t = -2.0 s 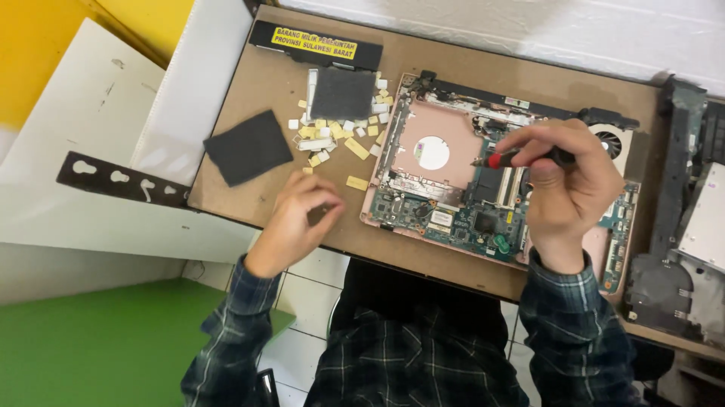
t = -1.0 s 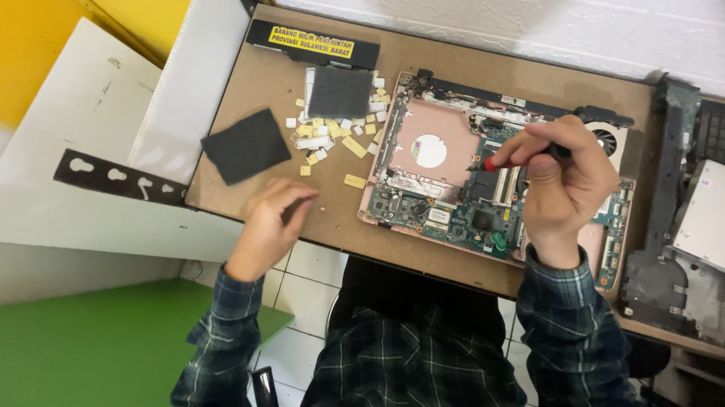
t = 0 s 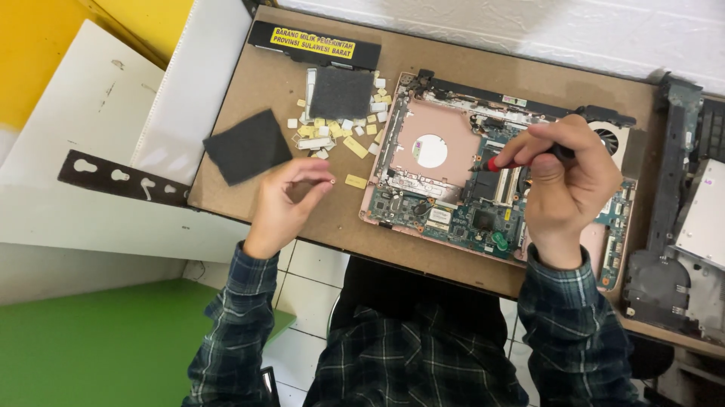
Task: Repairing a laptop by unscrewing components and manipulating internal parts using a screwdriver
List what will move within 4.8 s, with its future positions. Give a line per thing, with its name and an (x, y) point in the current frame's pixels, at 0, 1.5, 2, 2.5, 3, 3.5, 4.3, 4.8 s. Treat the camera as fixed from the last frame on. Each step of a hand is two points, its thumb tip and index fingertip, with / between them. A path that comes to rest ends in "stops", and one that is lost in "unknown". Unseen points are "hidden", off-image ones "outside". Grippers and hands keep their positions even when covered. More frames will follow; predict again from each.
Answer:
red and black screwdriver: (521, 159) (520, 160) (520, 159) (521, 159) (520, 160) (521, 159) (513, 228) (511, 228)
tiny beige plastic piece: (333, 181) (381, 261) (413, 290) (416, 301) (410, 289) (412, 294) (412, 242) (411, 242)
left hand: (332, 186)/(330, 164) (381, 267)/(380, 261) (412, 298)/(411, 286) (412, 305)/(419, 292) (408, 299)/(415, 288) (406, 300)/(414, 289) (413, 248)/(414, 239) (412, 244)/(412, 237)
right hand: (545, 159)/(532, 132) (545, 159)/(531, 131) (546, 159)/(533, 132) (547, 158)/(534, 131) (547, 161)/(534, 131) (547, 159)/(535, 131) (611, 213)/(629, 209) (610, 212)/(627, 215)

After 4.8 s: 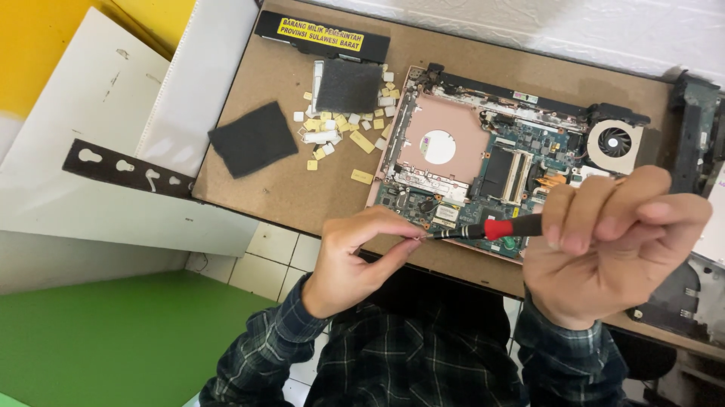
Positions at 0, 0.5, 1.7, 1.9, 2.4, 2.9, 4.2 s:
red and black screwdriver: (523, 226) (497, 235) (588, 209) (617, 192) (588, 190) stops
tiny beige plastic piece: (420, 239) (419, 233) hidden hidden hidden hidden (330, 170)
left hand: (421, 241)/(421, 234) (414, 238)/(415, 238) (346, 175)/(347, 172) (327, 173)/(332, 166) (352, 174)/(359, 169) (391, 182)/(393, 180) (405, 200)/(399, 201)
right hand: (628, 212)/(646, 216) (573, 243)/(576, 254) (675, 215)/(683, 233) (723, 201)/(698, 203) (616, 197)/(603, 191) (609, 198)/(601, 195) (609, 199)/(598, 195)

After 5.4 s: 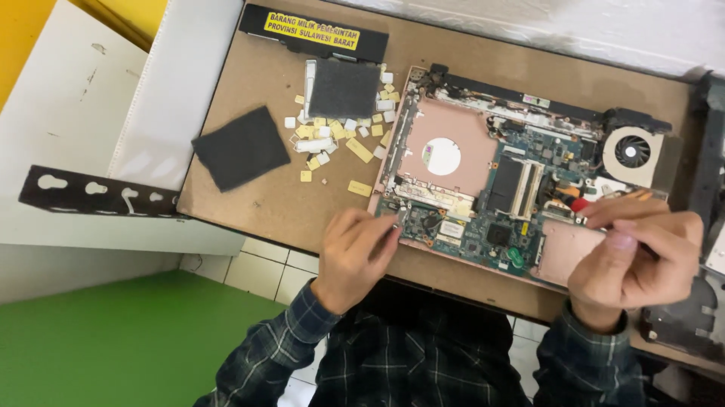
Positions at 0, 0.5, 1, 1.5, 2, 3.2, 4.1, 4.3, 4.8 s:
left hand: (399, 228)/(395, 217) (406, 223)/(391, 217) (389, 210)/(385, 216) (398, 217)/(389, 217) (411, 230)/(397, 228) (402, 206)/(403, 201) (397, 191)/(397, 198) (393, 193)/(398, 194) (386, 206)/(396, 203)
right hand: (627, 229)/(623, 223) (622, 233)/(612, 230) (619, 234)/(620, 231) (625, 235)/(621, 233) (624, 238)/(620, 235) (620, 236)/(614, 236) (619, 238)/(616, 235) stops

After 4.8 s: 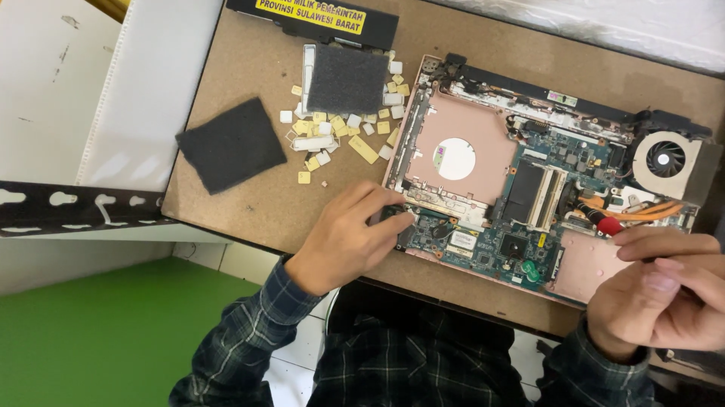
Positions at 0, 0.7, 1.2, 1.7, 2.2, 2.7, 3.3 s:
small black laptop part: (404, 236) (404, 236) (387, 228) (371, 220) (389, 215) hidden hidden
left hand: (395, 219)/(406, 217) (389, 217)/(397, 219) (407, 248)/(400, 229) (361, 221)/(365, 213) (398, 217)/(401, 200) (414, 204)/(395, 209) (402, 198)/(398, 214)
right hand: (669, 272)/(664, 265) (666, 272)/(662, 262) (668, 274)/(665, 264) (666, 276)/(662, 265) (669, 274)/(665, 264) (672, 277)/(663, 269) (686, 291)/(673, 281)

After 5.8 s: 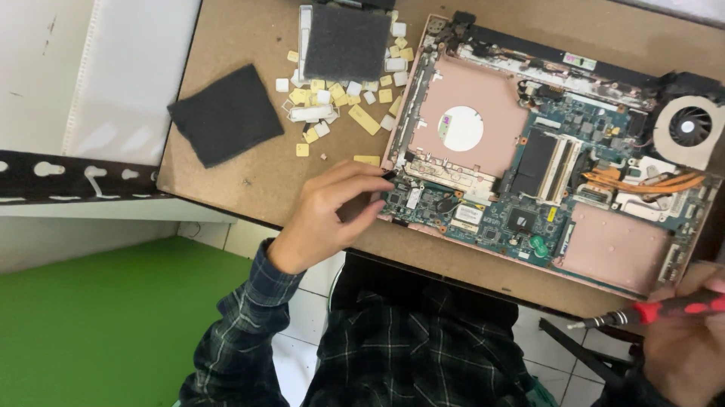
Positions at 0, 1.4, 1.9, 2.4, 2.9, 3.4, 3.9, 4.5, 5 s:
red and black screwdriver: (668, 308) (645, 286) (626, 289) (329, 179) (226, 167) (342, 211) (359, 209) (389, 215) (359, 208)
small black laptop part: (389, 175) (318, 215) (321, 216) (325, 216) (329, 217) hidden hidden hidden hidden
left hand: (384, 203)/(391, 188) (312, 214)/(317, 211) (344, 225)/(350, 215) (381, 213)/(386, 194) (276, 174)/(259, 156) (386, 221)/(377, 213) (383, 221)/(384, 213) (394, 223)/(391, 213) (380, 224)/(384, 208)
right hand: (715, 299)/(708, 289) (679, 283)/(686, 262) (702, 301)/(687, 282) (507, 270)/(501, 219) (433, 235)/(445, 203) (431, 235)/(443, 204) (433, 235)/(443, 205) (437, 249)/(433, 189) (386, 249)/(365, 199)

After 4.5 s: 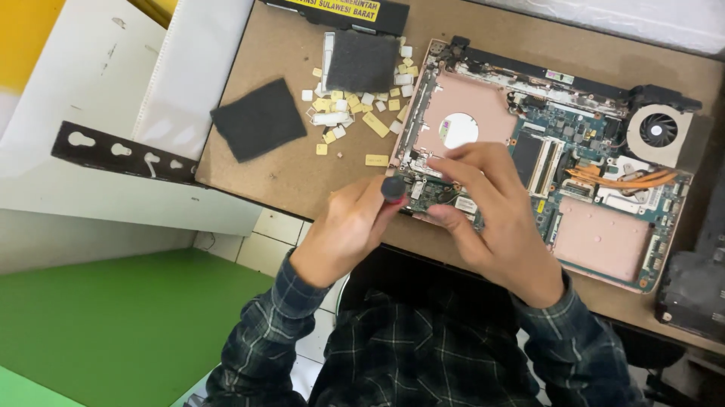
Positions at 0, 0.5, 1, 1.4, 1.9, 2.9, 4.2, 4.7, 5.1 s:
red and black screwdriver: (394, 194) (369, 188) (363, 188) (374, 192) (377, 196) (395, 186) (392, 185) (398, 178) (397, 184)
left hand: (398, 201)/(396, 192) (386, 202)/(390, 189) (383, 201)/(384, 189) (388, 200)/(389, 193) (388, 199)/(390, 192) (399, 204)/(405, 176) (408, 199)/(402, 182) (404, 194)/(414, 171) (413, 206)/(415, 181)
right hand: (432, 207)/(429, 163) (390, 197)/(375, 161) (406, 184)/(380, 152) (405, 187)/(380, 153) (397, 197)/(380, 163) (404, 175)/(387, 181) (396, 186)/(365, 171) (408, 171)/(382, 176) (400, 168)/(393, 196)

